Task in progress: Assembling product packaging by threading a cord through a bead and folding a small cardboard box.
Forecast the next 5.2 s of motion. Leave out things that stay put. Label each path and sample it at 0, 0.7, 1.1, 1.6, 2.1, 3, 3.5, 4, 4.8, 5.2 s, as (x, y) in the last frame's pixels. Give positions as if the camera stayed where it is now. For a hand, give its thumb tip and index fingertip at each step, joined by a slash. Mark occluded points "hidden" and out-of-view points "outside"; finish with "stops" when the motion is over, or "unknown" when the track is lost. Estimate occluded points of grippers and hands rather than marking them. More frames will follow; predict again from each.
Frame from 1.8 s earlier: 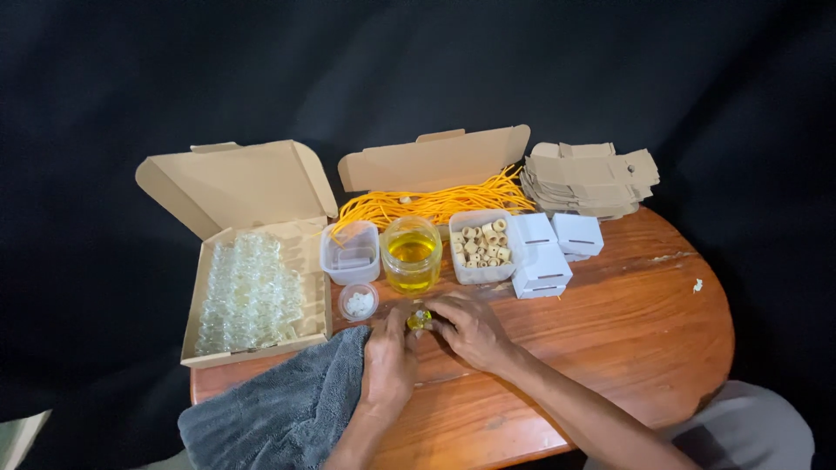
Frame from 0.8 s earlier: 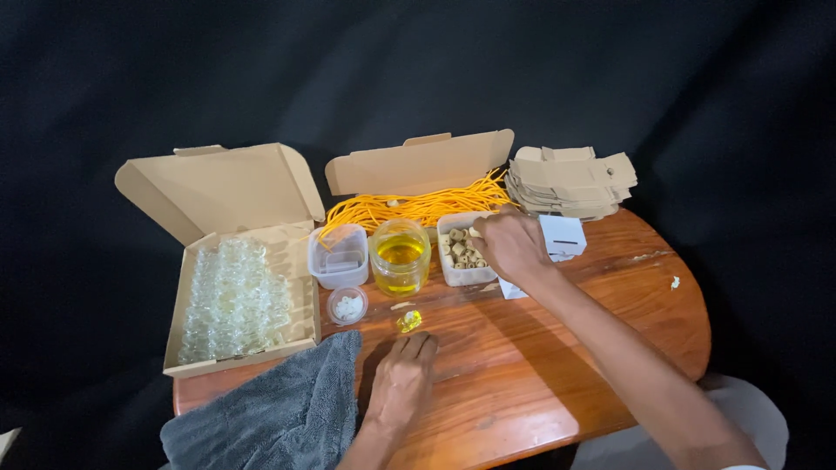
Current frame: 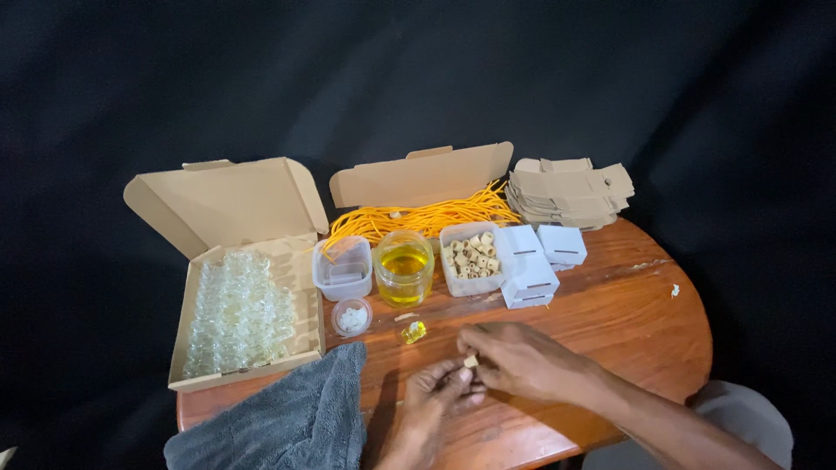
wooden bottle cap: (470, 362) (474, 383) (478, 384) (456, 370) (475, 396) (458, 384) (464, 389) (465, 395) (470, 404) (470, 402)
orange cord: hidden hidden (432, 203) (453, 293) (542, 359) (584, 373) (582, 380) stops
left hand: (471, 374)/(478, 363) (479, 388)/(483, 377) (481, 386)/(486, 382) (444, 368)/(468, 370) (470, 393)/(483, 393) (452, 384)/(460, 377) (459, 385)/(467, 393) (460, 382)/(473, 399) stops
right hand: (477, 374)/(467, 359) (457, 208)/(444, 204) (450, 190)/(455, 192) (546, 320)/(573, 341) (637, 349)/(625, 324) (490, 378)/(482, 363) (487, 386)/(487, 390) (483, 391)/(484, 392) (491, 411)/(491, 406) (489, 403)/(477, 399)

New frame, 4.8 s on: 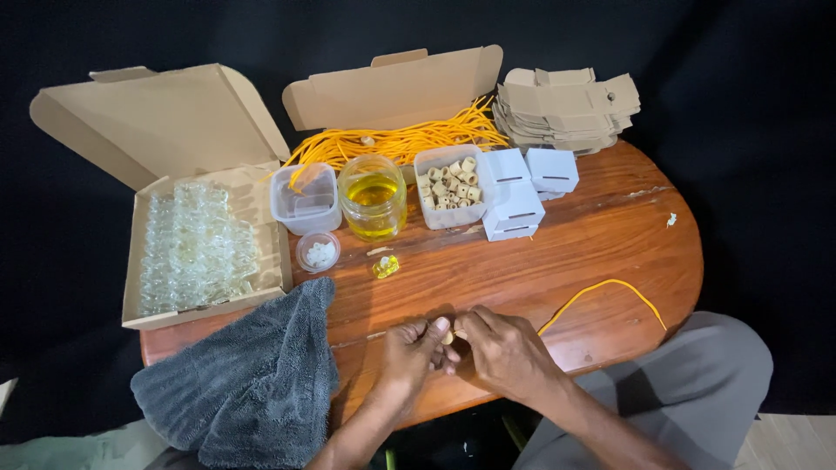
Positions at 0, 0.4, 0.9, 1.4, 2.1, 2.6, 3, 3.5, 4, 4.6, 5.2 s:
orange cord: (555, 317) (559, 318) (557, 319) (560, 319) (561, 319) (563, 318) (567, 316) (570, 313) stops
left hand: (446, 319)/(451, 340) (443, 318)/(450, 337) (443, 315)/(452, 336) (439, 313)/(449, 332) (455, 334)/(455, 323) (458, 336)/(463, 325) (455, 335)/(453, 319) (456, 340)/(454, 325) (460, 343)/(458, 331) stops
right hand: (465, 344)/(465, 339) (462, 337)/(451, 333) (463, 329)/(450, 328) (463, 328)/(461, 322) (464, 334)/(459, 322) (469, 327)/(465, 329) (466, 326)/(459, 321) (474, 328)/(467, 325) (474, 341)/(471, 332) (477, 334)/(467, 327) (475, 326)/(471, 333)

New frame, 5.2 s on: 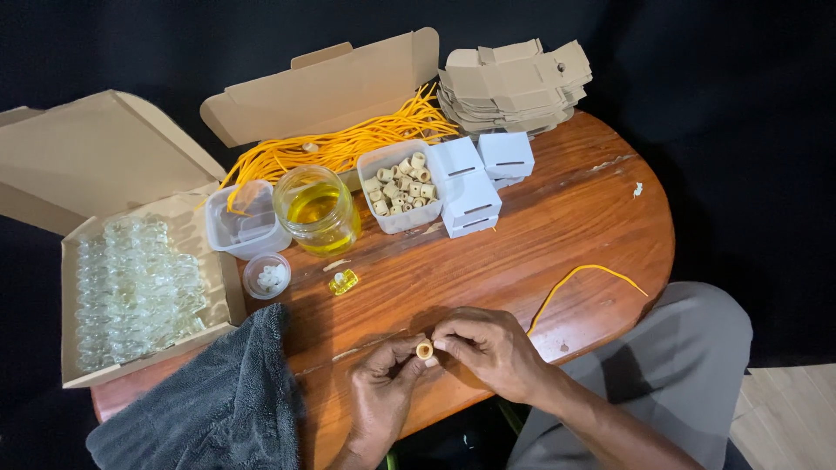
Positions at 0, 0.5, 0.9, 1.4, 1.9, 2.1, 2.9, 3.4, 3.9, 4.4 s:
orange cord: (538, 315) (537, 316) (536, 319) (532, 323) (532, 327) (532, 328) (531, 330) (524, 338) (519, 341) (527, 335)

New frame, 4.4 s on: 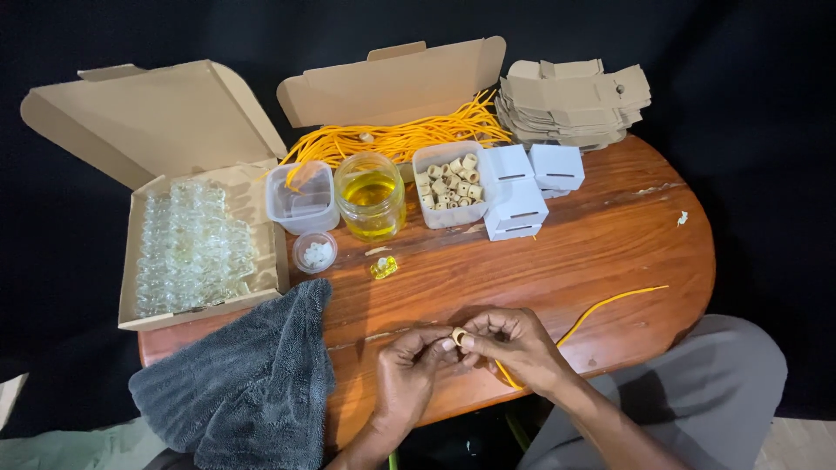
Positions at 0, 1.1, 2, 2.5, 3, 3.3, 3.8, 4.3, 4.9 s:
wooden bottle cap: (460, 337) (495, 306) (452, 338) (428, 331) hidden hidden hidden (421, 324) (432, 322)
orange cord: (559, 343) (468, 313) (435, 378) (444, 321) (421, 317) (383, 303) (376, 302) (432, 310) (441, 311)
left hand: (450, 339)/(459, 337) (417, 342)/(418, 327) (455, 341)/(460, 315) (436, 330)/(441, 319) (414, 318)/(408, 309) (367, 299)/(357, 289) (359, 300)/(351, 289) (411, 314)/(424, 303) (426, 311)/(441, 310)
right hand: (461, 338)/(461, 343) (496, 310)/(500, 310) (460, 349)/(450, 329) (477, 318)/(474, 319) (455, 348)/(451, 365) (472, 338)/(451, 352) (469, 343)/(461, 365) (495, 239)/(488, 236) (471, 185)/(462, 197)

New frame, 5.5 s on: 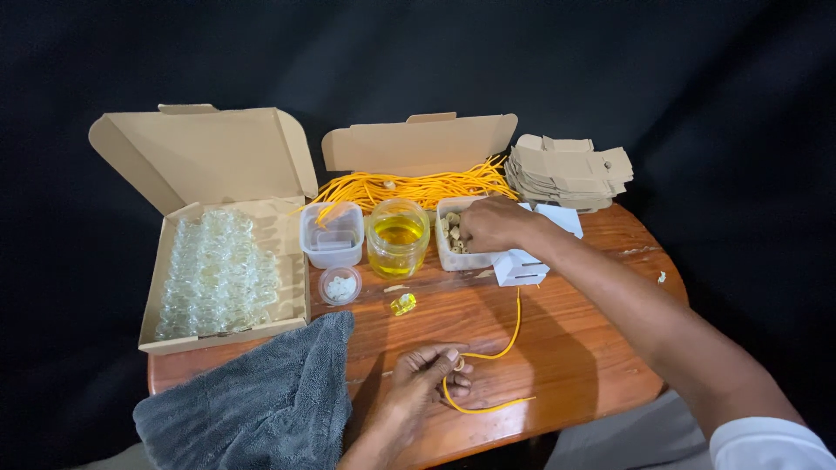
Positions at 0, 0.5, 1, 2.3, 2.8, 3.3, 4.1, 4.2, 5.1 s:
wooden bottle cap: (458, 363) (453, 357) (452, 355) (396, 364) stops
orange cord: (466, 355) (461, 350) (460, 348) (405, 346) (405, 345) (404, 355) stops
small wooden bead: hidden hidden hidden (472, 366) (458, 359) (476, 377) (481, 381) (487, 383) (489, 381)
left hand: (456, 355)/(464, 351) (448, 345)/(463, 344) (444, 345)/(461, 341) (473, 377)/(477, 362) (460, 365)/(462, 357) (476, 383)/(476, 382) (481, 384)/(480, 378) (486, 386)/(486, 378) (489, 387)/(494, 373)
right hand: (478, 244)/(489, 242) (475, 244)/(482, 246) (475, 240)/(486, 239) (469, 365)/(477, 379) (511, 337)/(510, 339) (503, 410)/(495, 401) (495, 408)/(501, 403) (491, 394)/(501, 393) (503, 390)/(500, 382)

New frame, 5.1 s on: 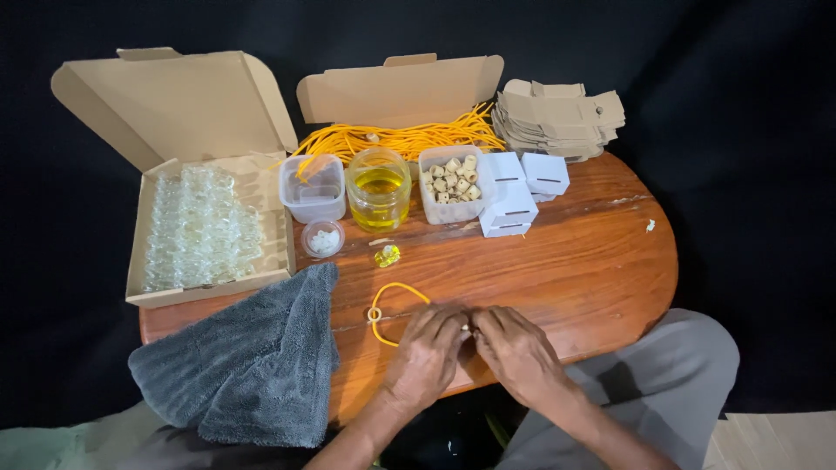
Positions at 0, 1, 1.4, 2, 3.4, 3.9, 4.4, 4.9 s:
orange cord: (376, 302) (378, 303) (379, 304) (379, 304) (387, 295) (387, 296) (386, 297) (402, 297)
small wooden bead: (465, 328) (432, 311) (434, 311) (437, 312) (431, 305) (433, 307) (439, 306) hidden
left hand: (465, 333)/(470, 320) (437, 313)/(440, 311) (440, 313)/(440, 311) (443, 314)/(443, 311) (432, 311)/(433, 297) (435, 314)/(436, 301) (440, 313)/(440, 305) (422, 321)/(433, 321)
right hand: (478, 336)/(476, 329) (443, 311)/(444, 313) (442, 309)/(445, 311) (444, 308)/(442, 302) (451, 302)/(450, 306) (449, 304)/(445, 305) (450, 304)/(445, 307) (437, 327)/(439, 333)

